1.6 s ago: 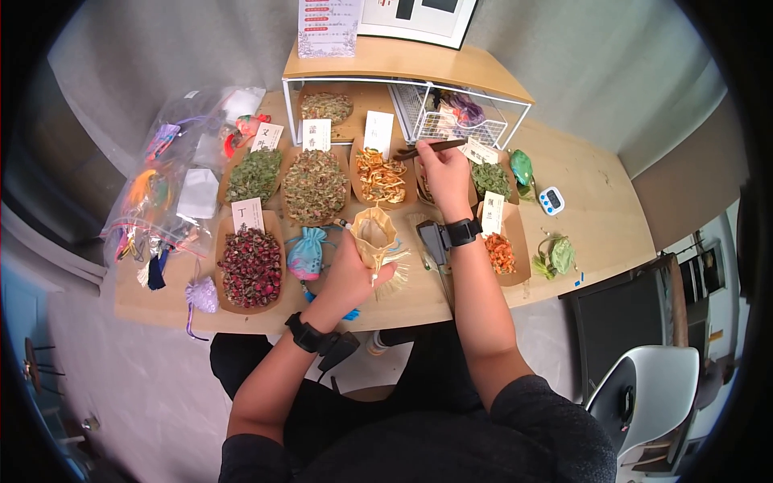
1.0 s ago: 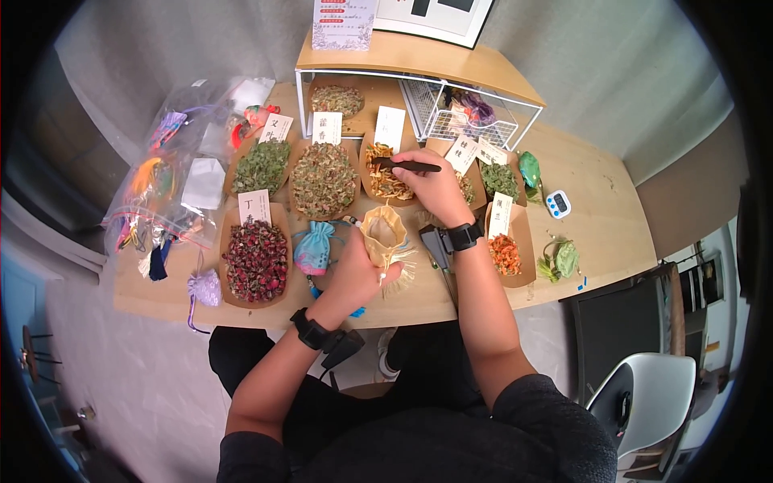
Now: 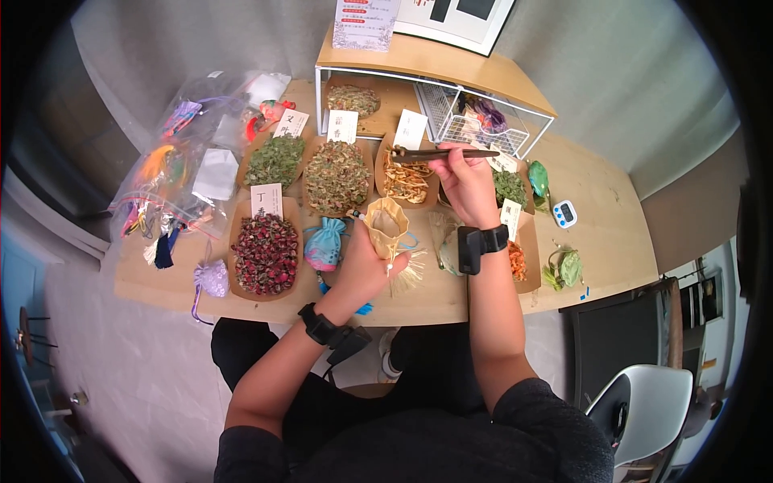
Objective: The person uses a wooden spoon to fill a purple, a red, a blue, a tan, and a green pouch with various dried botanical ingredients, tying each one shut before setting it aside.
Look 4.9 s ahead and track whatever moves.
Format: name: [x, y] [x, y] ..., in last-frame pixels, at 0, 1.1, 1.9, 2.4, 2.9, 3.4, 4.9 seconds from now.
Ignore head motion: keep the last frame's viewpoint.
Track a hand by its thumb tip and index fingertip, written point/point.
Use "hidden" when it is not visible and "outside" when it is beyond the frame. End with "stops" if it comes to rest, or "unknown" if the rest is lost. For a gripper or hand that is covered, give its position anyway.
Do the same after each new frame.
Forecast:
tan drawstring pouch: [386, 227] [384, 226] [384, 226] [382, 224] [381, 224] [376, 222] [403, 237]
dark wooden tongs: [444, 155] [456, 161] [457, 151] [447, 158] [427, 181] [452, 152] [432, 164]
left hand: [406, 254]/[383, 215] [403, 253]/[380, 214] [403, 253]/[380, 214] [402, 250]/[375, 212] [403, 248]/[376, 211] [403, 250]/[380, 213] [417, 269]/[395, 228]
right hand: [453, 148]/[441, 146] [453, 158]/[453, 156] [452, 147]/[450, 147] [468, 150]/[454, 150] [430, 167]/[424, 172] [452, 145]/[448, 144] [434, 166]/[431, 161]

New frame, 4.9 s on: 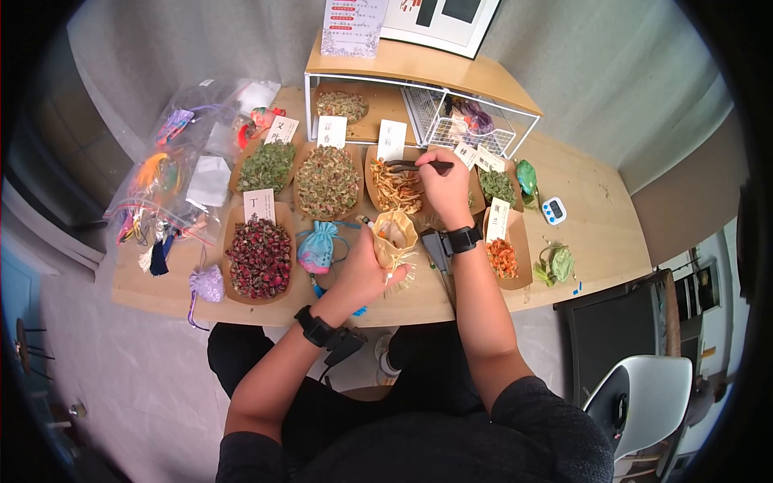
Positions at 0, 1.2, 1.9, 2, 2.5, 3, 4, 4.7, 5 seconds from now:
dark wooden tongs: [420, 165] [419, 158] [423, 158] [425, 158] [409, 166] [412, 170] [435, 160] [428, 166] [434, 160]
right hand: [423, 167]/[419, 163] [424, 153]/[426, 153] [418, 159]/[419, 153] [420, 158]/[421, 151] [402, 172]/[403, 164] [402, 176]/[405, 169] [438, 151]/[430, 149] [422, 162]/[424, 163] [447, 153]/[436, 154]

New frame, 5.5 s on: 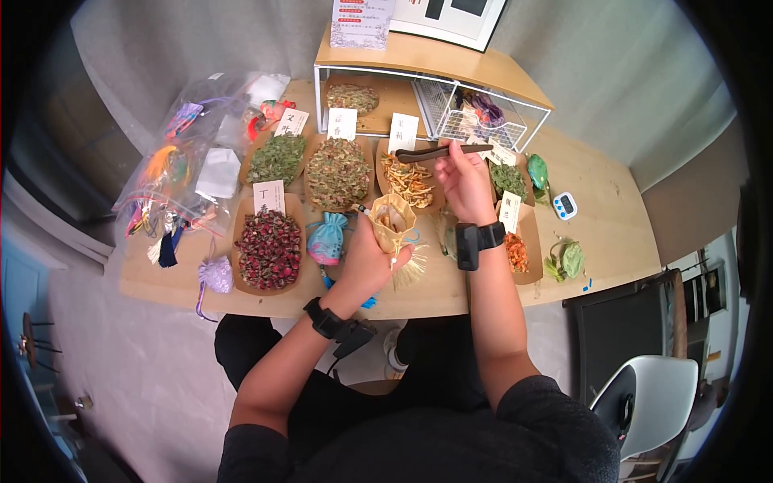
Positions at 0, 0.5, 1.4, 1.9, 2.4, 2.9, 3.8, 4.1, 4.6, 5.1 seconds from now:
tan drawstring pouch: [393, 223] [398, 228] [398, 228] [398, 227] [389, 222] [432, 277] [433, 283] [433, 283] [389, 224] [352, 213]
dark wooden tongs: [443, 152] [450, 158] [428, 165] [448, 154] [433, 177] [429, 166] [399, 193] [404, 188] [438, 177] [444, 160]
left hand: [411, 248]/[386, 208] [416, 255]/[395, 213] [415, 254]/[393, 209] [415, 254]/[393, 212] [411, 246]/[384, 203] [425, 303]/[439, 253] [426, 307]/[438, 265] [424, 306]/[438, 264] [411, 245]/[387, 201] [387, 223]/[356, 200]
right hand: [454, 144]/[442, 146] [443, 156]/[446, 152] [420, 170]/[423, 165] [441, 149]/[439, 149] [448, 162]/[435, 165] [429, 157]/[425, 156] [390, 202]/[393, 193] [396, 194]/[399, 189] [455, 168]/[444, 165] [438, 155]/[440, 156]

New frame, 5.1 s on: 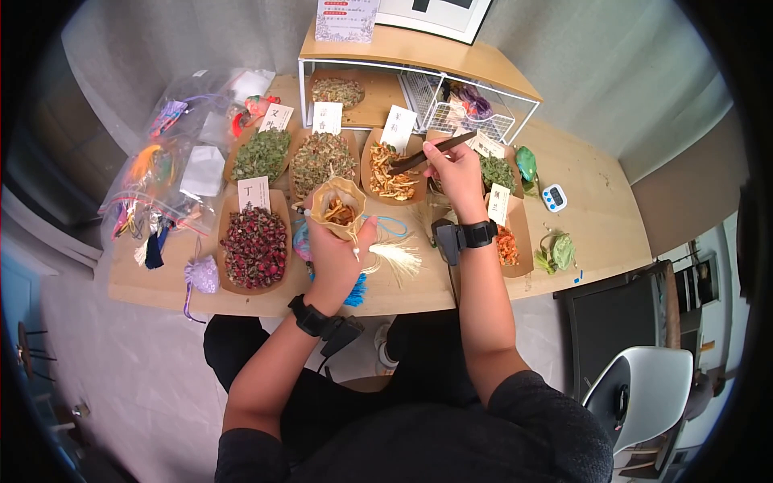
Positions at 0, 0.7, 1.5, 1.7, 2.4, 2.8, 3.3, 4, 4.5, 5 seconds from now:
tan drawstring pouch: [337, 208] [337, 206] [340, 206] [341, 207] [357, 208] [364, 209] [345, 205] stops
dark wooden tongs: [431, 152] [428, 157] [419, 167] [418, 167] [438, 152] [422, 172] [438, 152] [411, 169] stops
left hand: [373, 218]/[342, 194] [373, 220]/[338, 189] [375, 222]/[341, 191] [375, 223]/[342, 192] [386, 227]/[354, 192] [390, 230]/[357, 192] [377, 222]/[340, 190] stops
right hand: [425, 147]/[427, 148] [416, 157]/[420, 156] [411, 168]/[411, 165] [409, 170]/[407, 163] [439, 148]/[430, 140] [438, 165]/[422, 159] [440, 145]/[430, 141] [409, 176]/[397, 165] [398, 176]/[391, 172] [401, 172]/[402, 169]

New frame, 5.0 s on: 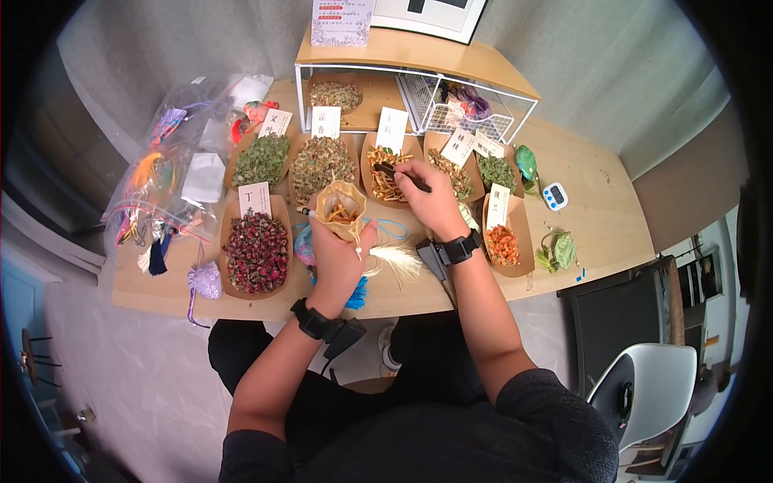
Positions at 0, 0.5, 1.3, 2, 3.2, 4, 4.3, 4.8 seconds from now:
tan drawstring pouch: [340, 210] [339, 210] [341, 209] [349, 209] [357, 212] stops
dark wooden tongs: [407, 176] [409, 178] [411, 179] [425, 169] [440, 158] [422, 168] [423, 169] [415, 186]
right hand: [400, 175]/[401, 172] [402, 177]/[403, 173] [405, 174]/[408, 176] [425, 163]/[422, 154] [451, 150]/[437, 152] [420, 162]/[421, 161] [422, 163]/[419, 158] [430, 171]/[419, 167]

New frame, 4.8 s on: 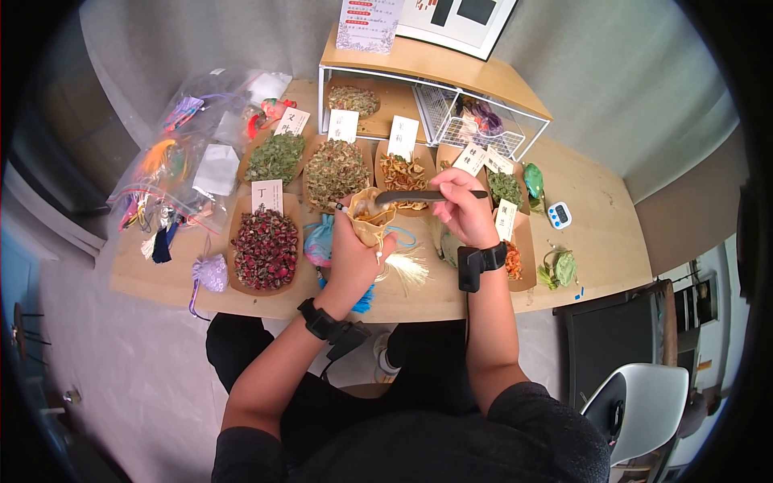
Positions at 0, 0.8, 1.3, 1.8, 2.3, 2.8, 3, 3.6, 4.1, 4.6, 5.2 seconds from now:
tan drawstring pouch: [370, 216] [354, 216] [357, 217] [356, 217] [358, 217] [367, 216] [370, 217] [370, 218] [372, 226] [371, 227] [372, 221]
dark wooden tongs: [430, 196] [444, 182] [431, 182] [421, 184] [428, 184] [432, 188] [422, 201] [445, 192] [441, 210] [429, 219] [435, 206]
left hand: [395, 236]/[364, 199] [387, 233]/[357, 200] [388, 234]/[359, 202] [389, 234]/[358, 200] [389, 234]/[359, 201] [391, 235]/[362, 199] [393, 234]/[363, 197] [391, 236]/[358, 196] [373, 238]/[351, 199] [379, 239]/[353, 198] [389, 240]/[358, 198]
right hand: [445, 182]/[435, 178] [445, 174]/[442, 175] [429, 176]/[427, 175] [419, 179]/[418, 176] [427, 181]/[423, 168] [445, 181]/[437, 167] [435, 189]/[424, 180] [463, 179]/[450, 172] [450, 197]/[437, 185] [434, 210]/[425, 194] [443, 196]/[435, 188]

